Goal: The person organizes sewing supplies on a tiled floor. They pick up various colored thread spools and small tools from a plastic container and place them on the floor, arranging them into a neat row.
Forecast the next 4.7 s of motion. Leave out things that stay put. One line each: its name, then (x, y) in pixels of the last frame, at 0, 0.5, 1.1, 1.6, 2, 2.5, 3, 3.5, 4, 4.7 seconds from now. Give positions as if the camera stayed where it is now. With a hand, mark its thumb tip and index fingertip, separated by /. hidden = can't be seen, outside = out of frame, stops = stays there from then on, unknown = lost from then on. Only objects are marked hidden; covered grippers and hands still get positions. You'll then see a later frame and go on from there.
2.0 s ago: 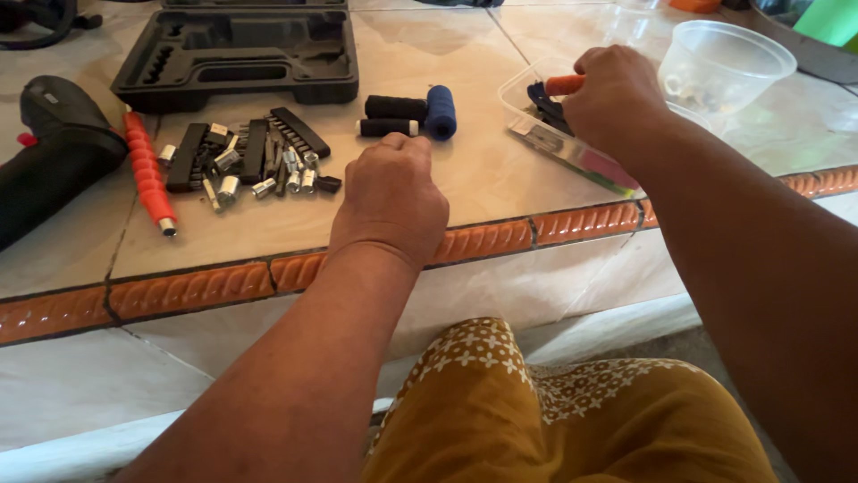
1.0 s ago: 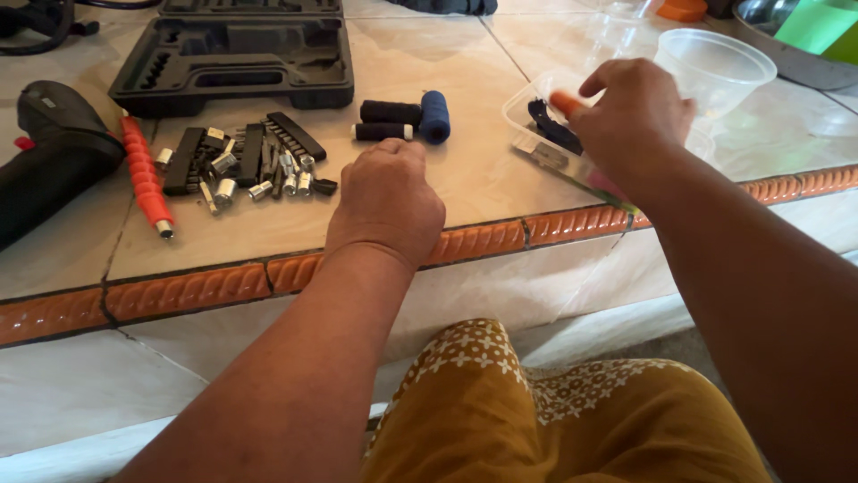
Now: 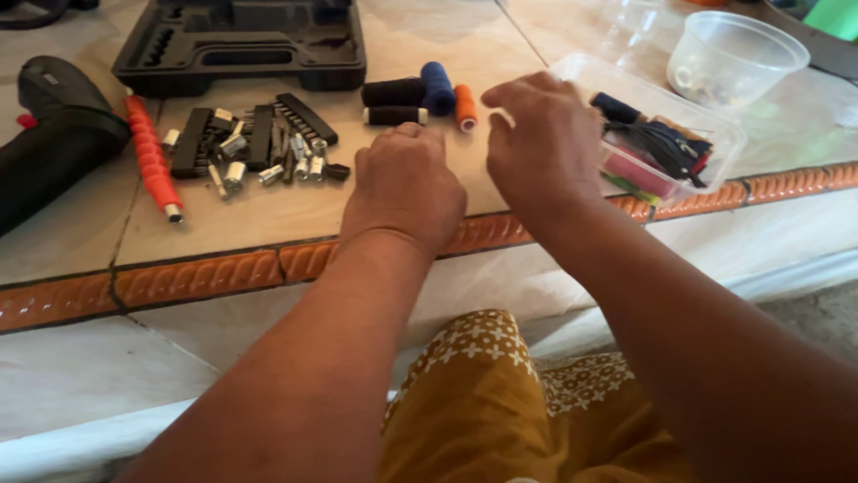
orange thread spool: (465, 107) (465, 107) (465, 107) (465, 107) (465, 107) (442, 111) (451, 107) (447, 115) (433, 116) (433, 116)
black zipper bundle: (654, 145) (594, 120) (651, 90) (435, 18) (397, 105) (393, 106) (390, 99) (384, 103) stops
left hand: (435, 165)/(439, 154) (435, 174)/(438, 167) (433, 176)/(435, 165) (430, 175)/(435, 157) (447, 168)/(444, 164) (477, 194)/(477, 154) (470, 178)/(434, 157) (461, 178)/(450, 122) (473, 181)/(452, 130) (467, 174)/(449, 149)
right hand: (501, 121)/(491, 102) (614, 147)/(625, 126) (641, 72)/(649, 75) (435, 5)/(443, 26) (486, 119)/(495, 118) (440, 69)/(440, 114) (481, 112)/(493, 122) (469, 104)/(473, 103) (479, 99)/(481, 116) (472, 100)/(478, 127)

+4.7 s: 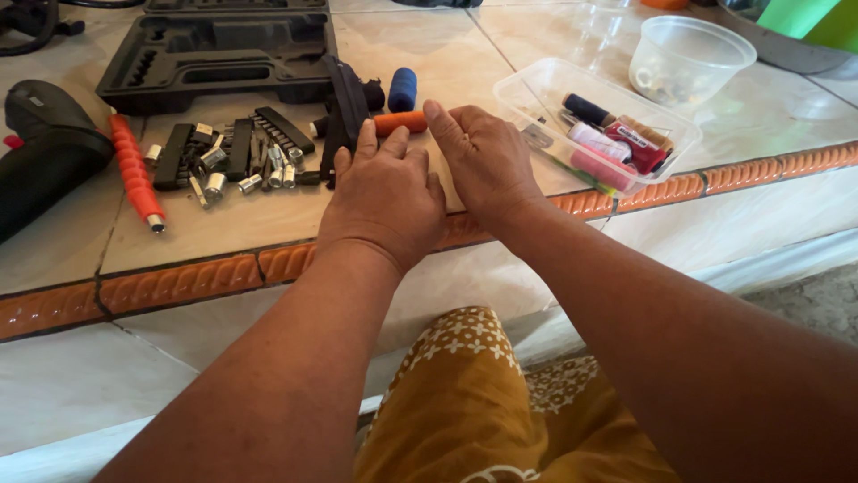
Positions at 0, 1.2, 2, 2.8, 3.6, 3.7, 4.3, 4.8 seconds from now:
left hand: (433, 176)/(417, 154) (438, 176)/(411, 127) (436, 171)/(414, 134) (432, 171)/(417, 145) (413, 167)/(399, 140) (409, 165)/(398, 134) (414, 166)/(403, 132) (424, 181)/(411, 171)
right hand: (430, 106)/(442, 131) (420, 123)/(425, 144) (416, 129)/(427, 157) (416, 130)/(427, 161) (409, 139)/(417, 151) (408, 137)/(411, 142) (400, 126)/(413, 141) (572, 112)/(574, 82)

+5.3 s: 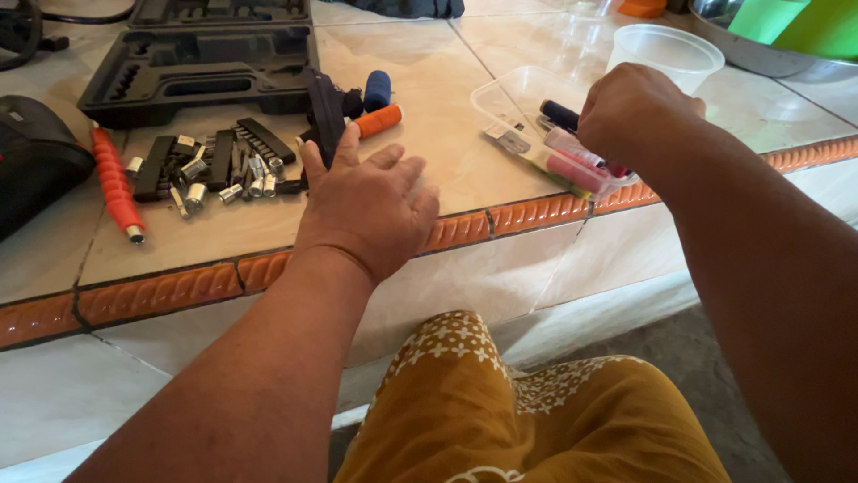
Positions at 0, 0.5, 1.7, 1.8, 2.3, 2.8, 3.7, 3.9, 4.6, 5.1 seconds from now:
red thread spool: hidden hidden (434, 138) (416, 121) (423, 101) stops
white thread spool: (570, 146) (570, 146) (570, 146) (570, 146) (570, 146) (572, 130) (575, 102) (509, 91) (429, 119) (446, 114)
left hand: (431, 185)/(418, 158) (480, 238)/(424, 164) (437, 192)/(403, 158) (423, 186)/(406, 173) (444, 202)/(403, 176) (457, 199)/(413, 170) (453, 199)/(407, 174) stops
right hand: (600, 138)/(585, 133) (604, 164)/(594, 156) (439, 142)/(427, 132) (437, 136)/(416, 121) (438, 147)/(426, 118) (580, 148)/(571, 130) (567, 96)/(588, 97) (506, 90)/(528, 91) (438, 111)/(446, 96) (564, 155)/(558, 131)

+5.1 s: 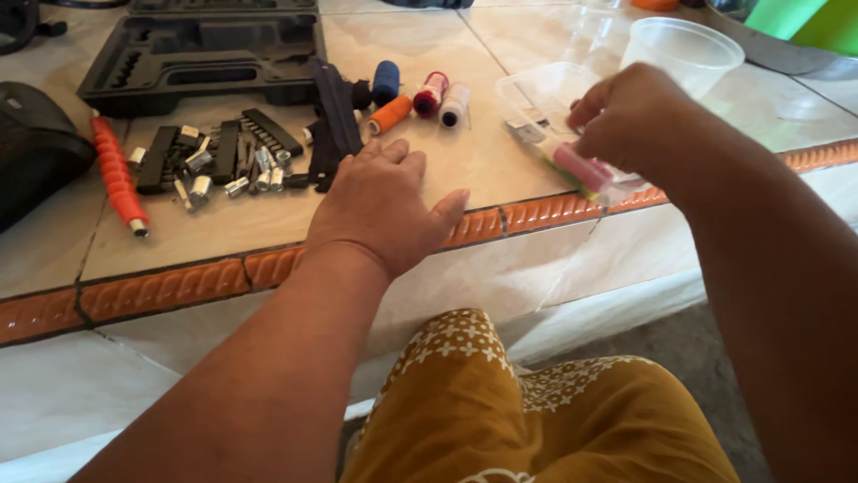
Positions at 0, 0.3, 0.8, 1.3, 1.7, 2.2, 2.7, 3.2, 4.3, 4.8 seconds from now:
pink thread spool: (581, 166) (572, 164) (571, 154) (443, 122) (403, 130) (422, 125) stops
brown thread spool: (633, 153) (633, 153) (633, 153) (633, 153) (633, 153) (633, 153) (572, 126) (496, 91) (405, 145) (405, 145)
clear rectangular plastic container: (574, 131) (584, 134) (582, 134) (593, 134) (593, 134) (593, 134) (593, 134) hidden (550, 129) (557, 124)
left hand: (464, 193)/(415, 169) (462, 197)/(419, 174) (448, 195)/(424, 168) (434, 188)/(405, 163) (428, 187)/(413, 152) (446, 195)/(419, 169) (466, 207)/(429, 174) (445, 192)/(406, 148) (453, 202)/(410, 144) (469, 208)/(430, 131)
right hand: (576, 149)/(569, 125) (565, 150)/(560, 140) (554, 145)/(550, 132) (438, 136)/(434, 114) (404, 126)/(400, 117) (605, 121)/(607, 92) (618, 159)/(612, 139) (500, 112)/(494, 66) (545, 152)/(511, 110) (476, 108)/(502, 143)

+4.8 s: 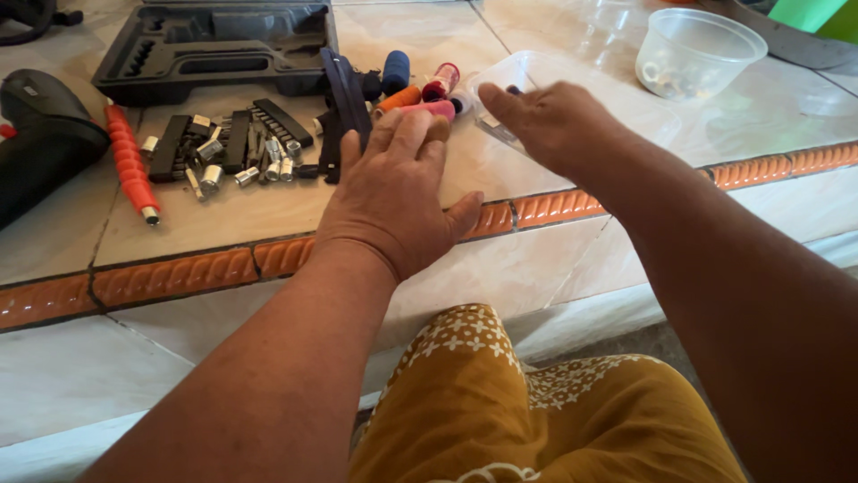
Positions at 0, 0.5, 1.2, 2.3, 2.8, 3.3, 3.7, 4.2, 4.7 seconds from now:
navy thread spool: (515, 93) (515, 85) (402, 94) stops
clear rectangular plastic container: (570, 114) (578, 109) hidden (541, 137) stops
small flat shiny packet: hidden hidden hidden hidden (510, 104) (518, 94) (410, 89) (361, 96) (361, 96)
small black strap piece: hidden hidden hidden hidden (509, 129) (509, 129) (509, 129) (502, 122) (496, 115)
left hand: (477, 199)/(440, 119) (468, 196)/(427, 124) (462, 194)/(424, 111) (477, 197)/(438, 133) (460, 172)/(417, 111) (453, 170)/(410, 113) (448, 167)/(394, 95) (453, 172)/(410, 113) (456, 171)/(417, 115)
right hand: (487, 97)/(512, 135) (490, 89)/(529, 149) (440, 83)/(447, 99) (509, 135)/(501, 122) (515, 114)/(524, 108) (516, 91)/(531, 94) (444, 62)/(450, 48) (516, 124)/(506, 113) (522, 121)/(509, 117)

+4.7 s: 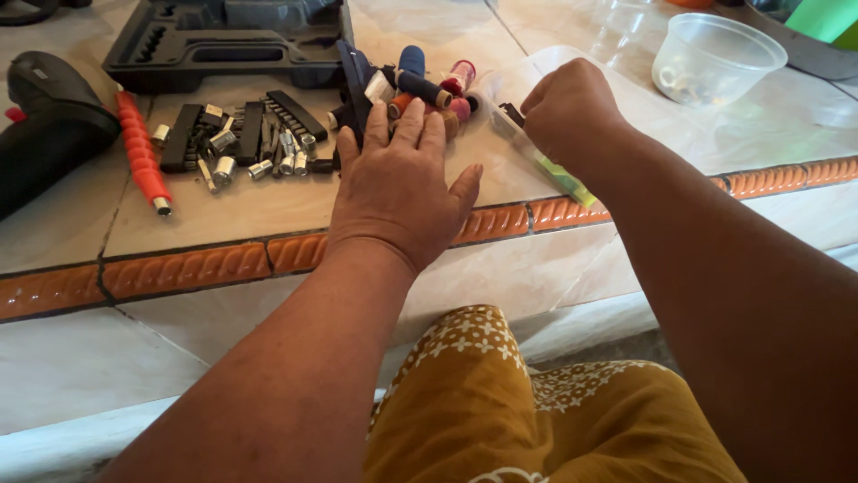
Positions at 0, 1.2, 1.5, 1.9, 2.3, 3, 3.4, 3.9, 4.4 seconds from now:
clear rectangular plastic container: (560, 129) (560, 129) (560, 129) (557, 142) stops
small black strap piece: (512, 114) (419, 107) (394, 105) (394, 105) (394, 105) hidden hidden hidden hidden
small blue striped packet: hidden hidden (550, 129) (546, 133) (551, 116) (459, 115) (398, 114) stops
small dark metal buckle: (503, 135) (503, 135) (503, 135) (503, 135) (503, 135) (503, 135) (503, 135) (499, 129) (477, 40)
left hand: (473, 171)/(434, 112) (470, 174)/(430, 103) (475, 173)/(435, 109) (477, 175)/(437, 112) (475, 177)/(436, 114) (474, 179)/(430, 93) (477, 177)/(435, 112) stops
right hand: (538, 121)/(525, 116) (521, 99)/(527, 79) (552, 137)/(557, 125) (552, 141)/(556, 118) (556, 121)/(552, 104) (504, 94)/(505, 77) (531, 130)/(510, 117) (510, 140)/(505, 124) (479, 51)/(493, 26)

